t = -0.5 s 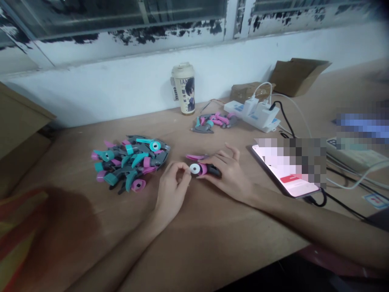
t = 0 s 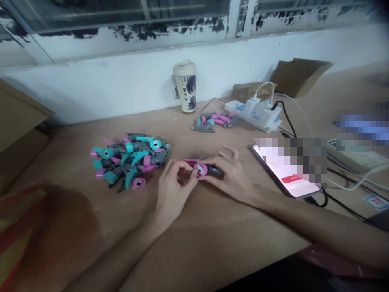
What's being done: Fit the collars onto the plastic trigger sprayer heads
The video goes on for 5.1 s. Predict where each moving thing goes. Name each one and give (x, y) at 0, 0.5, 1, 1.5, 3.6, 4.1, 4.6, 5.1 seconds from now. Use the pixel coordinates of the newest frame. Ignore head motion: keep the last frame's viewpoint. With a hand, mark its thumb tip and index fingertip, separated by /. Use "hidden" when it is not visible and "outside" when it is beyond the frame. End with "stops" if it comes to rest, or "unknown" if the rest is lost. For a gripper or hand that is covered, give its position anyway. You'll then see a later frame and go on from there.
teal and grey trigger sprayer head: (204, 126) (204, 126) (204, 126) (204, 126) (198, 132) (201, 152) (200, 169) (202, 173)
left hand: (194, 172)/(191, 174) (196, 175)/(199, 174) (197, 175)/(198, 176) (200, 178)/(201, 180) (191, 179)/(193, 178) (184, 170)/(184, 169) (192, 175)/(193, 166) (199, 178)/(197, 168)
right hand: (200, 177)/(200, 168) (202, 177)/(202, 169) (203, 176)/(201, 169) (200, 179)/(201, 173) (198, 125)/(202, 120) (199, 150)/(204, 146) (201, 171)/(197, 164) (201, 177)/(194, 172)

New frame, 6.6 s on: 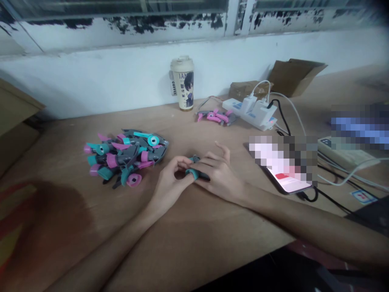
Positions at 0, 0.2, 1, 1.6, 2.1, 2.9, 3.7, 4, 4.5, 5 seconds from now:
teal and grey trigger sprayer head: (196, 171) (196, 171) (198, 166) (198, 165) stops
left hand: (194, 173)/(193, 165) (194, 173)/(192, 165) (190, 173)/(193, 173) (187, 171)/(191, 172) (183, 164)/(185, 166) (188, 168)/(187, 167) (190, 171)/(193, 168) (191, 170)/(192, 167) (191, 171)/(190, 170) (191, 170)/(190, 170)
right hand: (193, 176)/(189, 170) (194, 177)/(188, 170) (197, 173)/(192, 165) (195, 171)/(193, 164) (196, 168)/(194, 158) (194, 170)/(190, 161) stops

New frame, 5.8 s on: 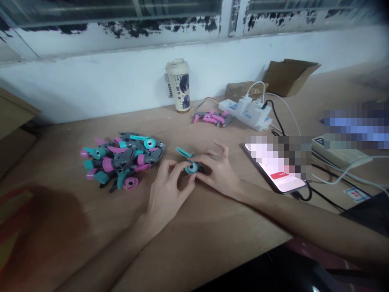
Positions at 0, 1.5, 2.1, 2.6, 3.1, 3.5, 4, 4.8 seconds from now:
teal and grey trigger sprayer head: (194, 165) (179, 139) (135, 142) (146, 144) (165, 145) stops
left hand: (190, 177)/(189, 167) (180, 174)/(182, 179) (185, 177)/(187, 178) (184, 179)/(188, 179) (183, 177)/(188, 177) (185, 178)/(189, 179) (187, 180)/(191, 182) (186, 180)/(191, 181)
right hand: (193, 172)/(189, 164) (171, 148)/(176, 140) (133, 146)/(123, 141) (143, 146)/(134, 142) (204, 115)/(202, 114) (206, 122)/(208, 117) (208, 119)/(208, 118) (210, 109)/(211, 117)

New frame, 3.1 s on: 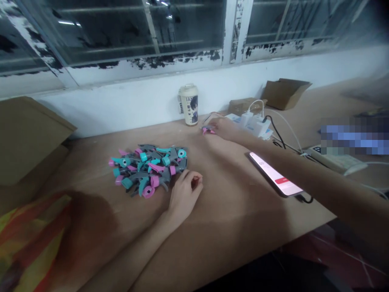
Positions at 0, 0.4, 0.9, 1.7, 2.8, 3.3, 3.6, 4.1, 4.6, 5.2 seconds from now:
pink and grey trigger sprayer head: (220, 130) (218, 129) (217, 128) (217, 129) (212, 177) (210, 179) (210, 179) (215, 182) (215, 185) (213, 181)
left hand: (199, 181)/(202, 181) (200, 182)/(204, 183) (203, 184)/(206, 185) (202, 183)/(206, 185) (215, 190)/(208, 181) (214, 188)/(206, 182) (214, 188)/(205, 183) (209, 186)/(208, 179) (214, 190)/(212, 179) (211, 184)/(209, 178)
right hand: (213, 128)/(211, 126) (214, 133)/(216, 129) (216, 130)/(216, 130) (219, 123)/(219, 129) (220, 173)/(217, 169) (209, 193)/(209, 182) (208, 187)/(207, 182) (214, 189)/(209, 182) (213, 191)/(211, 186) (210, 188)/(208, 182)

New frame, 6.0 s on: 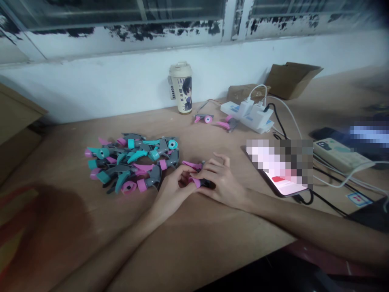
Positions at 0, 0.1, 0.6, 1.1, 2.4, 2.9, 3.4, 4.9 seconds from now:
pink and grey trigger sprayer head: (200, 179) (201, 178) (202, 177) (202, 170) (206, 171) (208, 174) (206, 175) (205, 173)
left hand: (198, 181)/(198, 173) (199, 180)/(198, 172) (201, 180)/(200, 173) (193, 175)/(192, 168) (196, 177)/(200, 173) (199, 179)/(200, 180) (195, 177)/(198, 180) (195, 180)/(197, 180)
right hand: (196, 187)/(194, 180) (196, 187)/(194, 179) (199, 184)/(199, 181) (198, 181)/(201, 172) (200, 179)/(204, 172) (201, 183)/(203, 176) (199, 184)/(202, 177) (200, 186)/(199, 172)

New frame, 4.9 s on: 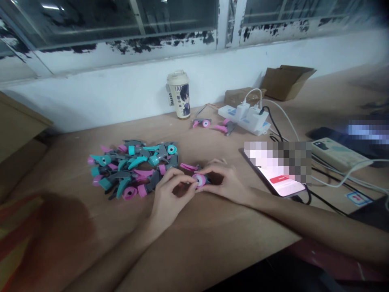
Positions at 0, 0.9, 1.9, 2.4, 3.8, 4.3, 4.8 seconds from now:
pink and grey trigger sprayer head: (202, 177) (205, 178) (204, 179) (205, 179) (198, 158) (136, 171) hidden
left hand: (194, 184)/(195, 184) (194, 184)/(195, 184) (194, 186)/(197, 187) (194, 186)/(198, 185) (193, 188)/(194, 191) (197, 198)/(199, 199) (197, 195)/(197, 199)
right hand: (198, 190)/(197, 176) (199, 188)/(197, 179) (198, 191)/(197, 180) (198, 191)/(198, 179) (193, 168)/(196, 157) (136, 178)/(132, 167) (214, 127)/(219, 127)

